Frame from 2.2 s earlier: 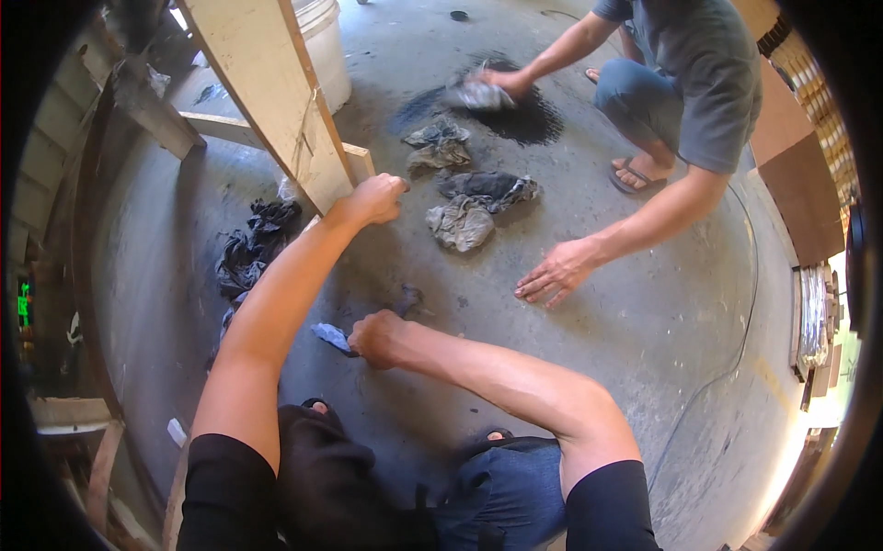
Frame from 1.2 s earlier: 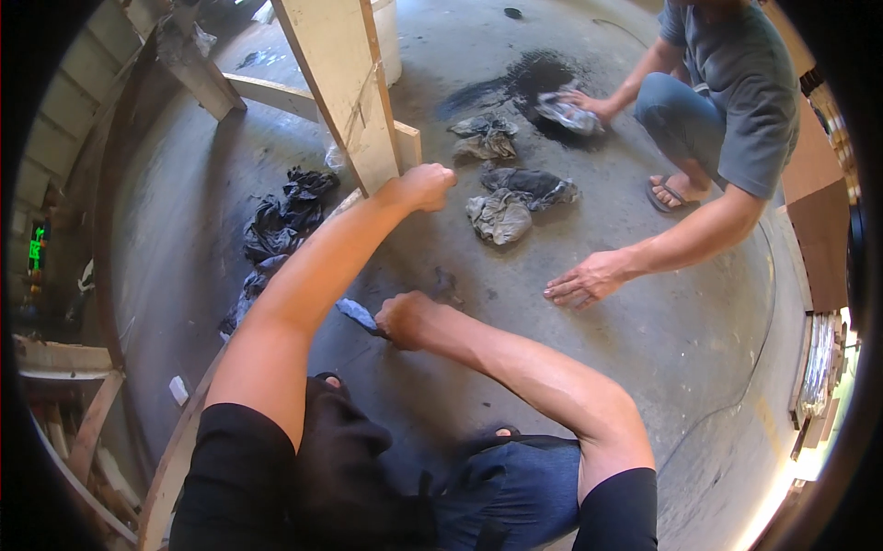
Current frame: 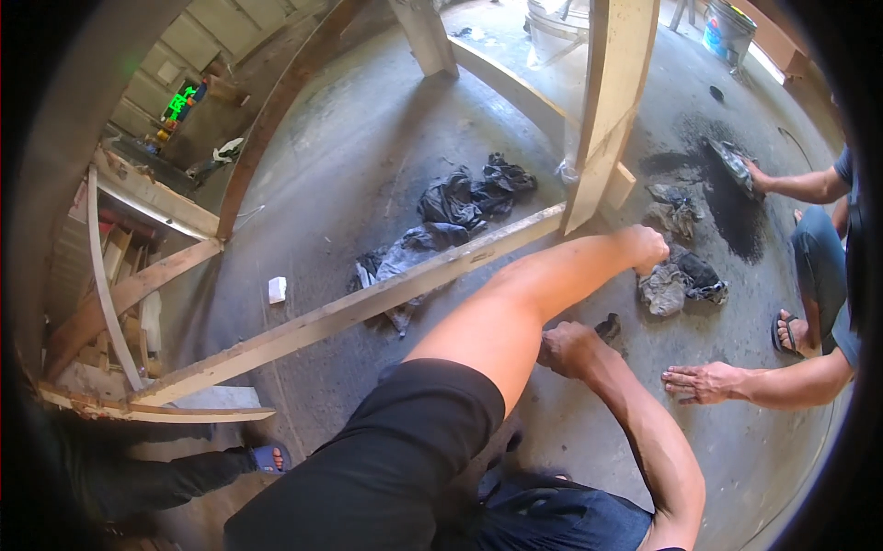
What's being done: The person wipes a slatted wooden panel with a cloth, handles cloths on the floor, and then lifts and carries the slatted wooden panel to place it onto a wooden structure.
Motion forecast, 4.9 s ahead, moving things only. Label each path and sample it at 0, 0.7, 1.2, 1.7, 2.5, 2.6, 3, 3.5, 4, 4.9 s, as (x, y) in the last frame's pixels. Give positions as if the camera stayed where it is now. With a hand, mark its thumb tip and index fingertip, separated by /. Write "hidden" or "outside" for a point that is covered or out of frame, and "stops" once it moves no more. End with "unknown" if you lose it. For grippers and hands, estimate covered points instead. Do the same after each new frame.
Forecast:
dark blue-grey cloth: (544, 353) (535, 341) (528, 331) (527, 333) (524, 318) (515, 312) (516, 308) (527, 318) stops
left hand: (638, 266)/(645, 263) (651, 279)/(654, 276) (634, 269)/(641, 266) (632, 276)/(641, 274) (630, 270)/(634, 271) (625, 262)/(631, 262) (626, 271)/(640, 265) (634, 280)/(643, 277) (628, 279)/(636, 276) (628, 280)/(633, 280)
right hand: (549, 353)/(549, 350) (546, 357)/(551, 349) (548, 353)/(545, 350) (541, 348)/(545, 345) (545, 349)/(539, 342) (536, 343)/(514, 305) (534, 341)/(517, 312) (547, 349)/(542, 343) stops

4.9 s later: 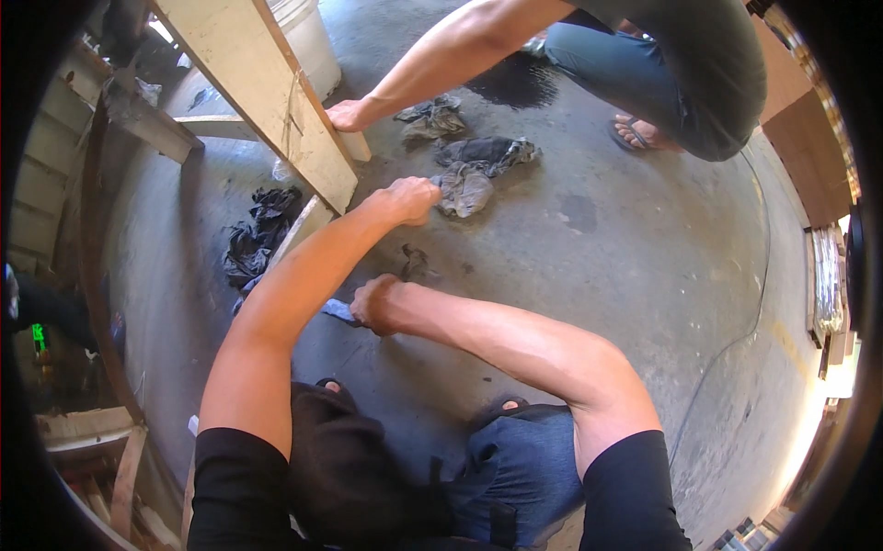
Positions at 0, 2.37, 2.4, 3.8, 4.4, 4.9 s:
left hand: (416, 208)/(423, 204) (419, 212)/(428, 207) (419, 212)/(428, 207) (426, 217)/(433, 212) stops

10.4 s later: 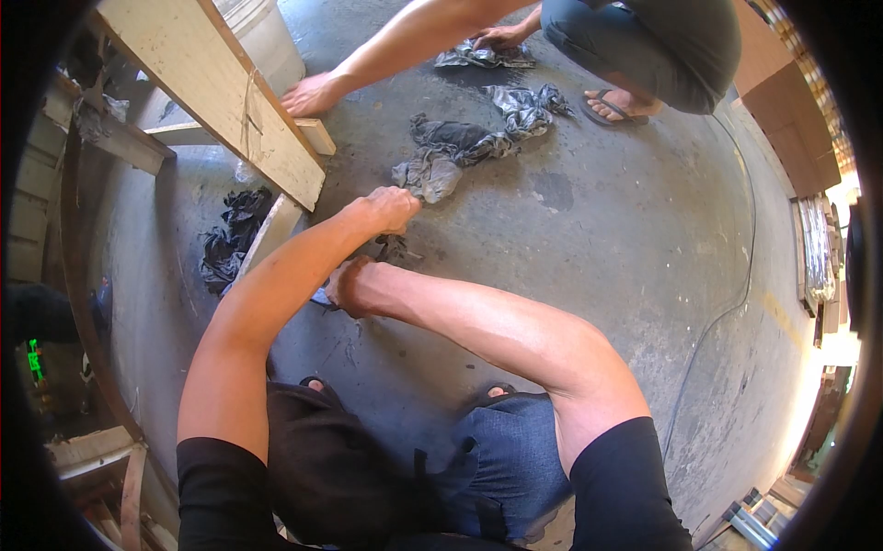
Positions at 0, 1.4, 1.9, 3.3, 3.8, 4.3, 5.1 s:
dark blue-grey cloth: (324, 298) (331, 301) (335, 303) (347, 305) (348, 306) (363, 307) (389, 295)
left hand: (397, 220)/(405, 213) (403, 223)/(408, 216) (404, 231)/(410, 223) (410, 234)/(412, 224) (412, 229)/(413, 227) (421, 229)/(422, 227) (509, 205)/(514, 198)
right hand: (356, 303)/(347, 298) (355, 301)/(344, 292) (355, 294)/(341, 290) (341, 294)/(331, 287) (338, 292)/(330, 284) (341, 294)/(329, 280) (400, 279)/(391, 268)

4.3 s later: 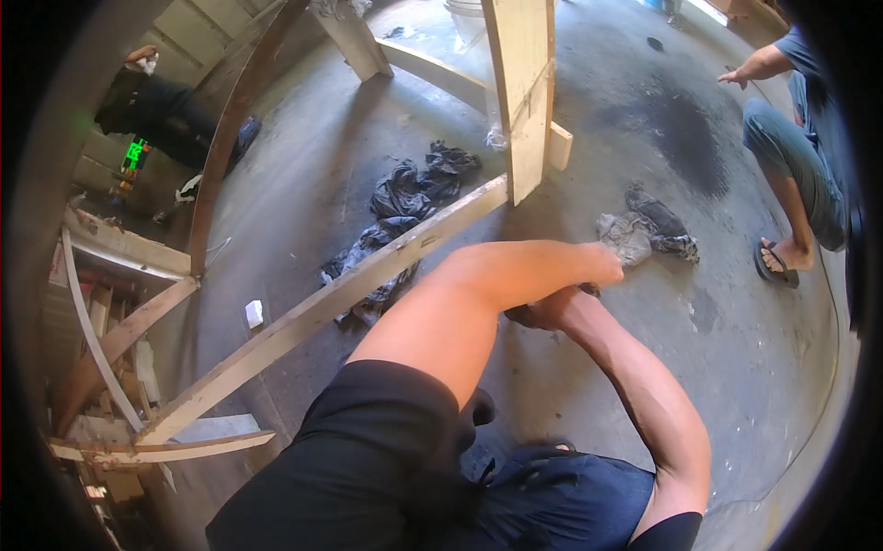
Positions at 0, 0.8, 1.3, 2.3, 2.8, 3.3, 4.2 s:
dark blue-grey cloth: (527, 315) (545, 317) (570, 295) (613, 254) (595, 228) (583, 231) (560, 227)
left hand: (599, 279)/(599, 277) (684, 306)/(689, 303) (670, 286)/(671, 283) (610, 224)/(613, 217) (569, 190)/(594, 177) (574, 199)/(590, 185) (530, 196)/(539, 181)
right hand: (517, 292)/(511, 274) (563, 310)/(560, 297) (587, 267)/(593, 265) (621, 248)/(623, 248) (592, 224)/(594, 219) (578, 210)/(582, 207) (552, 194)/(550, 193)

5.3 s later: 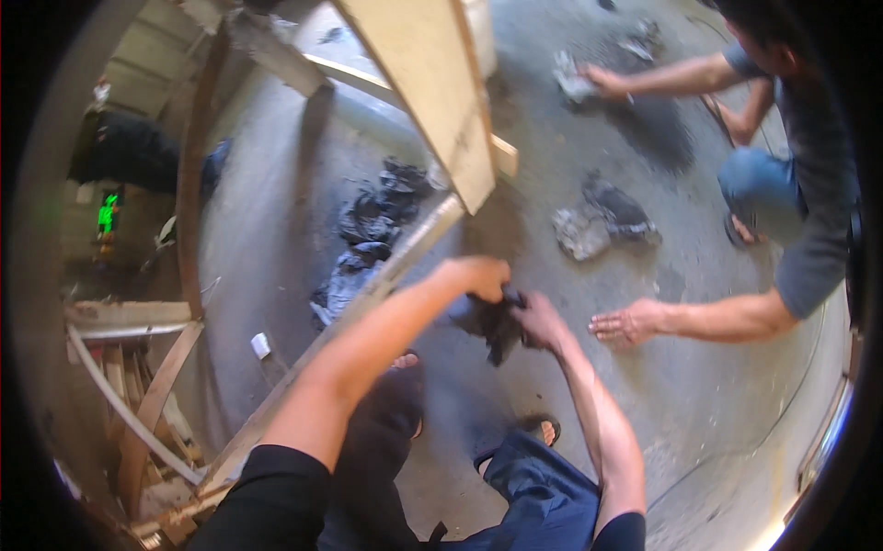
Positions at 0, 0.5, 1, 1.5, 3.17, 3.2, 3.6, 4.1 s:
dark blue-grey cloth: (493, 318) (473, 539) hidden hidden hidden hidden hidden hidden
slatted brown wooden panel: hidden (65, 410) (65, 410) (65, 410) (77, 462) (78, 463) (93, 437) (95, 433)
left hand: (492, 297)/(494, 293) (467, 487)/(466, 452) outside unknown
right hand: (513, 310)/(508, 303) (497, 540)/(506, 536) unknown

